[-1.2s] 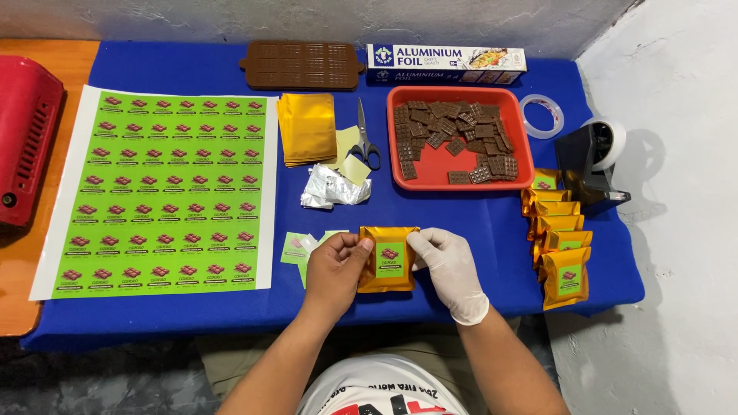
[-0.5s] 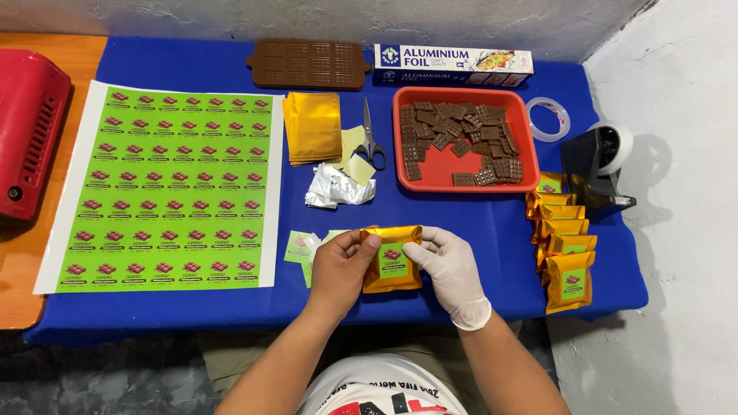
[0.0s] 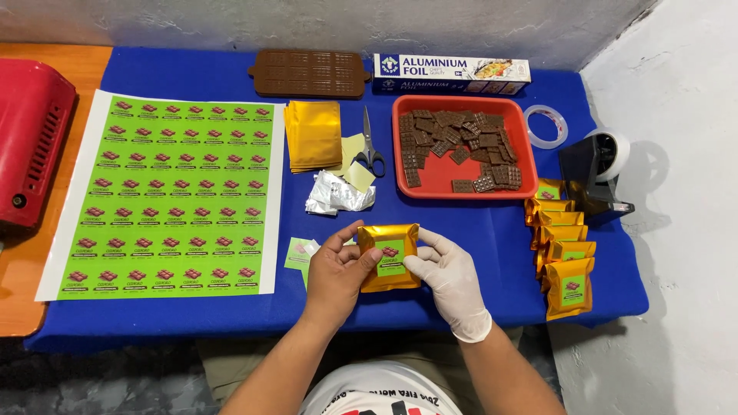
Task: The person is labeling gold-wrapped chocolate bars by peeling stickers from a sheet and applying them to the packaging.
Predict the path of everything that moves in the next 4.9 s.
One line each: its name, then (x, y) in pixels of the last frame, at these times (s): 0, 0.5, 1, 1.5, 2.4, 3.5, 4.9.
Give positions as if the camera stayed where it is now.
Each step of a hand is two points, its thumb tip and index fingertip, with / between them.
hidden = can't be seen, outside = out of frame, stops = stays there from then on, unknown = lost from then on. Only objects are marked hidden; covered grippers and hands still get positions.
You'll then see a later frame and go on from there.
gold chocolate packet with green label: (389, 257) (389, 256) (389, 257) (394, 261) (469, 289) (577, 291) (572, 279)
left hand: (379, 252)/(362, 224) (369, 255)/(354, 232) (384, 258)/(363, 230) (384, 254)/(362, 233) (420, 299)/(399, 258) (427, 307)/(415, 261) (431, 310)/(428, 270)
right hand: (403, 260)/(410, 230) (403, 265)/(421, 228) (412, 258)/(420, 228) (411, 266)/(420, 229) (489, 303)/(501, 270) (556, 308)/(589, 295) (554, 302)/(598, 293)

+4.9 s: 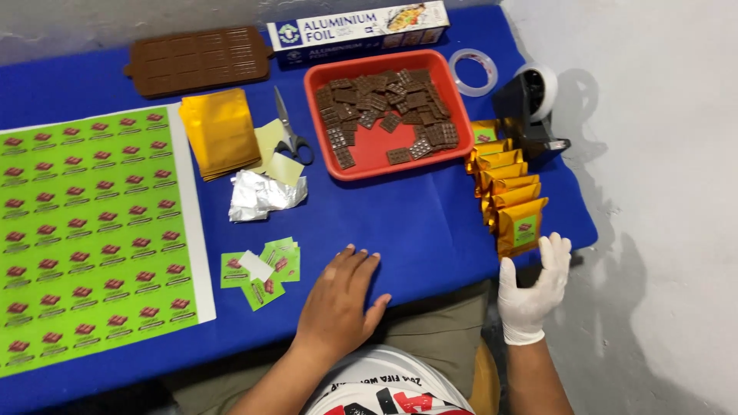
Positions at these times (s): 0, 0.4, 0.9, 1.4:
left hand: (387, 295)/(375, 257) (380, 299)/(341, 246) (331, 279)/(297, 235) (330, 281)/(296, 238)
right hand: (506, 258)/(545, 241) (380, 267)/(395, 217) (356, 252)/(371, 205) (356, 253)/(370, 207)

